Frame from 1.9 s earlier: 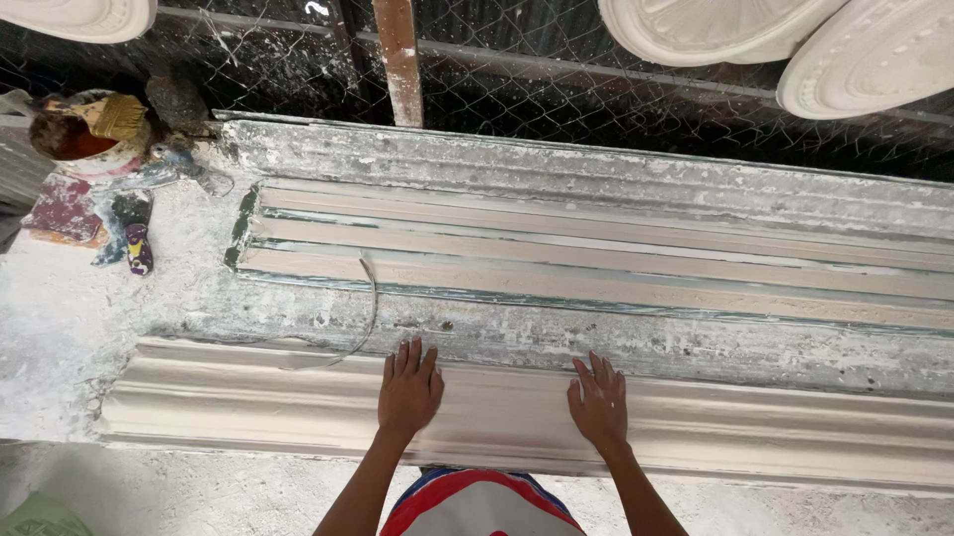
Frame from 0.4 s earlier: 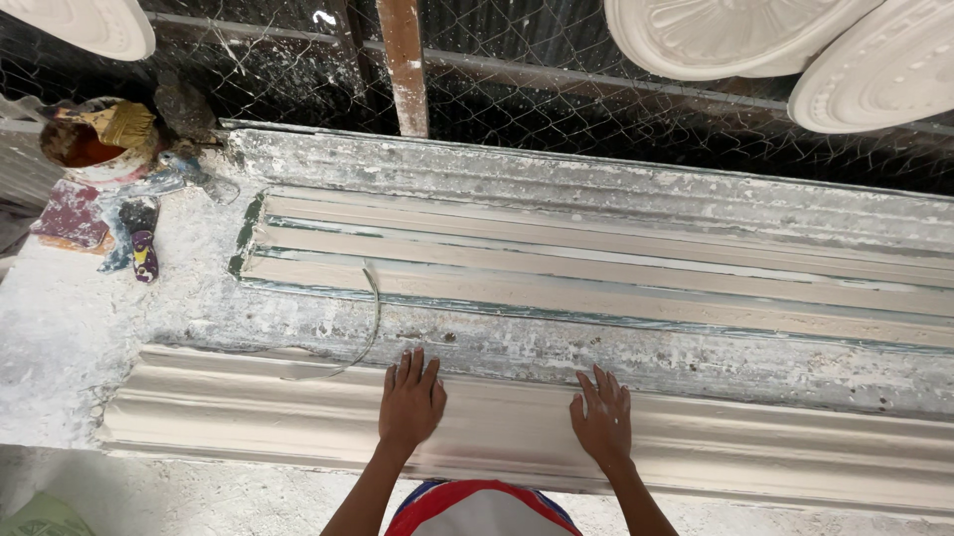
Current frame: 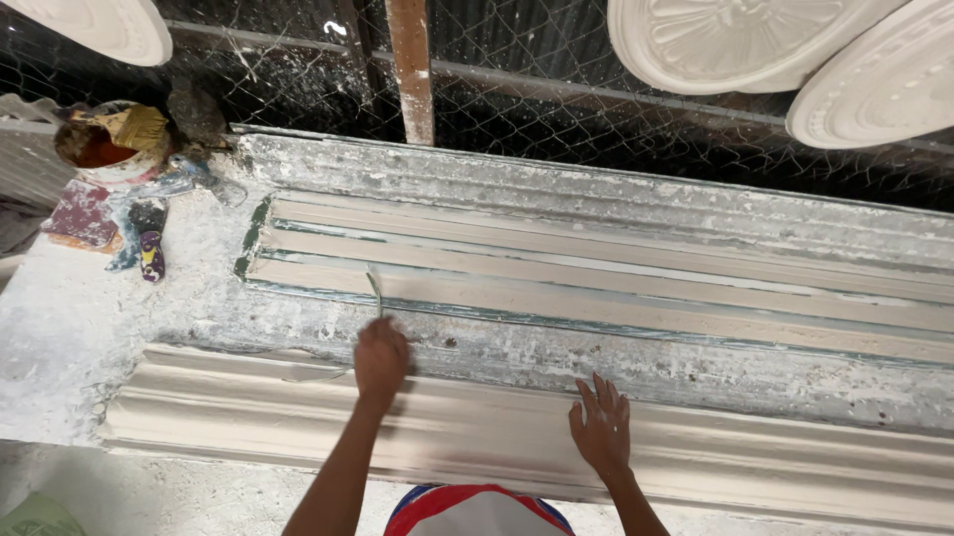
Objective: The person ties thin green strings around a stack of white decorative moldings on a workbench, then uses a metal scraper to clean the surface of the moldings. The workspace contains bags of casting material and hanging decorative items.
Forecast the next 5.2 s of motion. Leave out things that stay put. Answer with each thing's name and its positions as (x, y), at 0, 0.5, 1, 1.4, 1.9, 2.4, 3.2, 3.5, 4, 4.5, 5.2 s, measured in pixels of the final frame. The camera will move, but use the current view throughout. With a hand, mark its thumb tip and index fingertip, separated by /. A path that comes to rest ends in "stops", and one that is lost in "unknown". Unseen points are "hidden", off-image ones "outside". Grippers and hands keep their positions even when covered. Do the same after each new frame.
thin green string: (380, 320) (420, 332) (509, 389) (512, 382) (512, 397) (522, 380) (515, 381) (515, 383) (513, 383) (508, 383) (599, 361)
left hand: (394, 328)/(391, 323) (428, 328)/(425, 328) (511, 395)/(510, 386) (509, 385)/(508, 369) (500, 379)/(504, 377) (512, 388)/(514, 378) (511, 393)/(498, 377) (514, 397)/(501, 373) (506, 393)/(503, 378) (508, 389)/(500, 381) (441, 329)/(451, 329)
right hand: (577, 405)/(582, 380) (574, 401)/(577, 381) (533, 365)/(527, 355) (521, 379)/(518, 378) (530, 381)/(525, 384) (531, 381)/(527, 381) (516, 388)/(513, 374) (515, 398)/(511, 381) (513, 391)/(511, 391) (511, 390)/(513, 388) (649, 371)/(641, 368)

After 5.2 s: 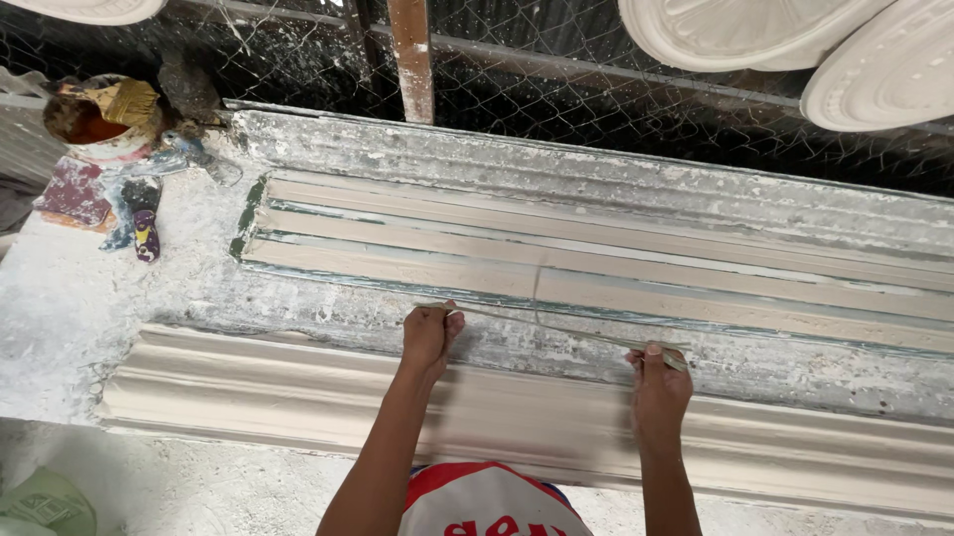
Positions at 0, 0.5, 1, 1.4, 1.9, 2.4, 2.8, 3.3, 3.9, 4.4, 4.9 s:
thin green string: (604, 339) (650, 342) (496, 364) (504, 348) (492, 351) (499, 351) (493, 350) (563, 340) (633, 345) (494, 345) (496, 343)
thin green string: (477, 311) (367, 307) (363, 343) stops
thin green string: hidden hidden hidden hidden hidden hidden hidden (452, 335) (398, 312) (402, 323) (402, 323)
left hand: (444, 308)/(455, 308) (365, 291)/(368, 293) (474, 346)/(483, 338) (487, 355)/(489, 348) (488, 357)/(492, 360) (492, 361)/(490, 358) (491, 361)/(485, 364) (422, 323)/(433, 327) (377, 272)/(376, 270) (487, 353)/(486, 343) (492, 350)/(489, 339)
right hand: (654, 349)/(646, 347) (689, 341)/(680, 344) (512, 343)/(508, 345) (503, 354)/(498, 335) (499, 360)/(498, 348) (496, 363)/(495, 357) (494, 360)/(499, 362) (587, 332)/(572, 342) (648, 337)/(640, 337) (498, 349)/(498, 349) (498, 347)/(503, 346)

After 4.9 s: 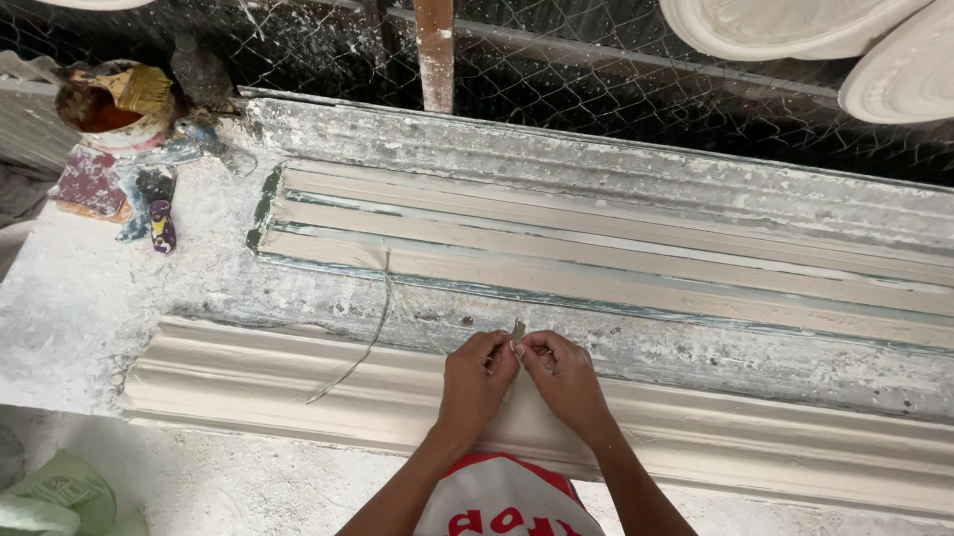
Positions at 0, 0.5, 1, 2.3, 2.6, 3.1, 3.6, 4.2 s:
thin green string: (516, 342) (494, 356) (383, 372) (597, 369) (608, 373) (552, 376) (498, 362) (514, 315)
thin green string: hidden (565, 339) (571, 331) (574, 314) stops
left hand: (513, 350)/(509, 338) (491, 354)/(501, 353) (388, 367)/(403, 365) (592, 376)/(595, 383) (603, 371)/(605, 383) (542, 397)/(557, 383) (490, 355)/(500, 355) (504, 375)/(503, 368)
right hand: (518, 347)/(522, 345) (573, 318)/(564, 326) (585, 295)/(596, 294) (613, 351)/(585, 355) (614, 353)/(586, 357) (559, 390)/(551, 390) (509, 373)/(494, 364) (510, 341)/(499, 335)

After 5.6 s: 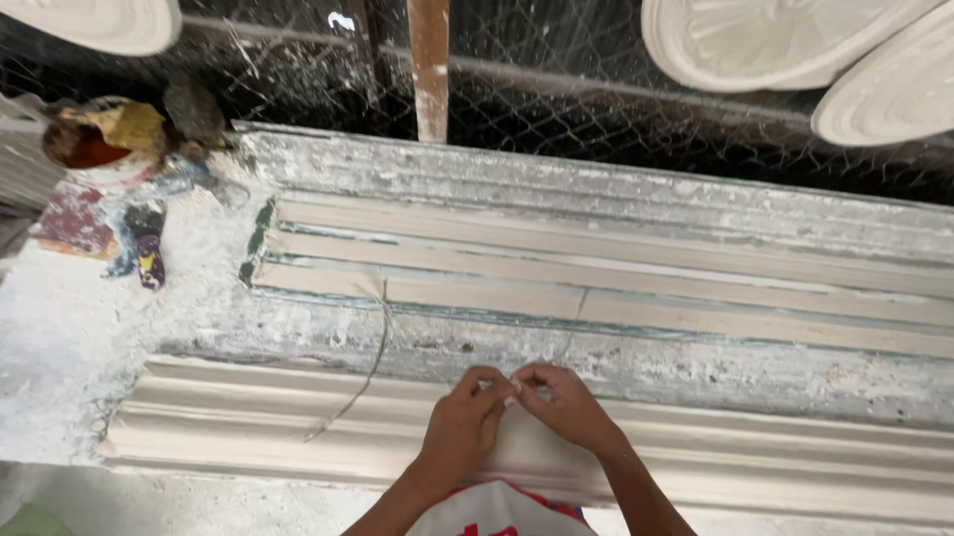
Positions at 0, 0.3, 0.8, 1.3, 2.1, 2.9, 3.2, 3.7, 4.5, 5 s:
thin green string: (513, 390) (516, 386) (525, 380) (518, 371) (511, 370) (532, 379) (519, 375) (524, 397) (547, 400) (539, 404)
left hand: (503, 403)/(512, 395) (502, 367)/(512, 380) (512, 377)/(520, 374) (511, 378)/(519, 370) (512, 381)/(511, 380) (516, 393)/(515, 388) (505, 376)/(514, 383) (492, 386)/(481, 419) (529, 429)/(537, 427) (515, 413)/(538, 433)
right hand: (521, 391)/(516, 388) (522, 376)/(522, 369) (529, 380)/(537, 376) (525, 369)/(520, 362) (523, 377)/(521, 374) (551, 366)/(547, 351) (534, 380)/(521, 378) (555, 396)/(533, 397) (566, 388)/(565, 389) (565, 383)/(571, 388)

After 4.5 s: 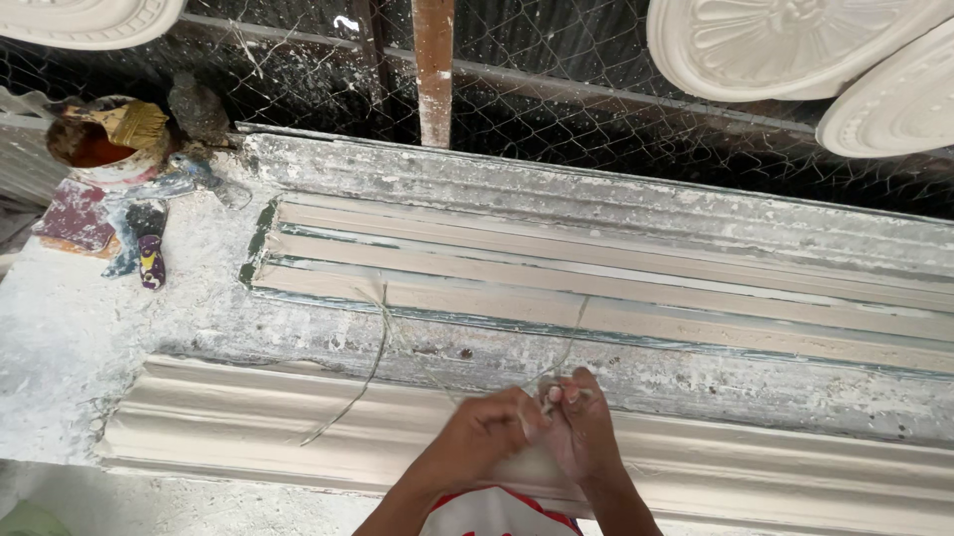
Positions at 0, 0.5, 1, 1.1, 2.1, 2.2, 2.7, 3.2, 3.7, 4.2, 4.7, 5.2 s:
thin green string: (547, 405) (539, 409) (503, 409) (496, 402) (500, 392) (531, 376) (532, 414) (518, 402) (508, 401) (535, 373) (495, 301) (495, 301)
thin green string: (566, 351) (566, 351) (566, 351) (566, 351) (566, 351) (566, 351) (566, 351) (566, 351) (566, 351) (566, 351) (559, 343) (550, 375)
left hand: (528, 435)/(536, 433) (514, 420)/(537, 439) (488, 376)/(483, 373) (481, 376)/(485, 366) (475, 375)/(493, 369) (479, 379)/(496, 396) (515, 420)/(505, 421) (492, 411)/(500, 398) (490, 367)/(483, 368) (517, 384)/(513, 390) (472, 342)/(469, 335) (528, 381)/(527, 354)
right hand: (566, 393)/(565, 394) (565, 388)/(571, 392) (533, 415)/(545, 420) (519, 434)/(534, 431) (541, 420)/(550, 422) (564, 388)/(573, 387) (559, 395)/(567, 394) (557, 405)/(564, 406) (536, 413)/(544, 411) (569, 362)/(571, 364) (568, 340)/(580, 343) (562, 371)/(565, 373)

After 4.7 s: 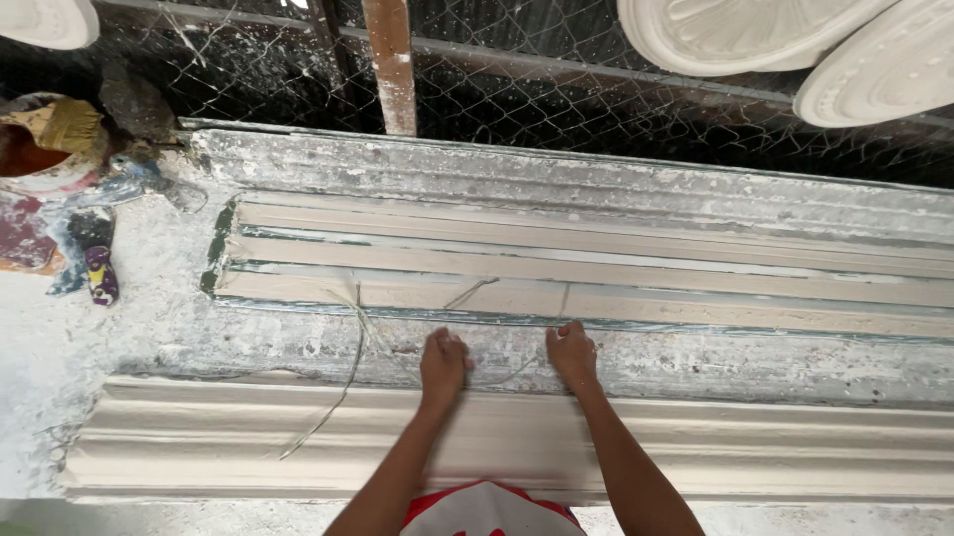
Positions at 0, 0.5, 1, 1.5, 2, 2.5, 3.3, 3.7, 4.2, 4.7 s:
thin green string: (546, 344) (539, 392) (589, 405) (660, 411) (682, 401) (687, 407) (661, 378) (648, 376) (654, 386) (704, 438)
left hand: (454, 340)/(451, 331) (515, 382)/(513, 355) (554, 435)/(566, 408) (608, 405)/(615, 422) (614, 412)/(621, 437) (622, 400)/(626, 366) (593, 376)/(592, 373) (590, 400)/(581, 401) (635, 437)/(647, 421) (645, 462)/(654, 464)
right hand: (550, 330)/(562, 333) (547, 367)/(550, 369) (579, 361)/(572, 368) (644, 359)/(627, 371) (641, 358)/(617, 362) (617, 373)/(604, 377) (606, 391)/(580, 379) (597, 376)/(573, 372) (611, 403)/(595, 401) (625, 441)/(609, 441)

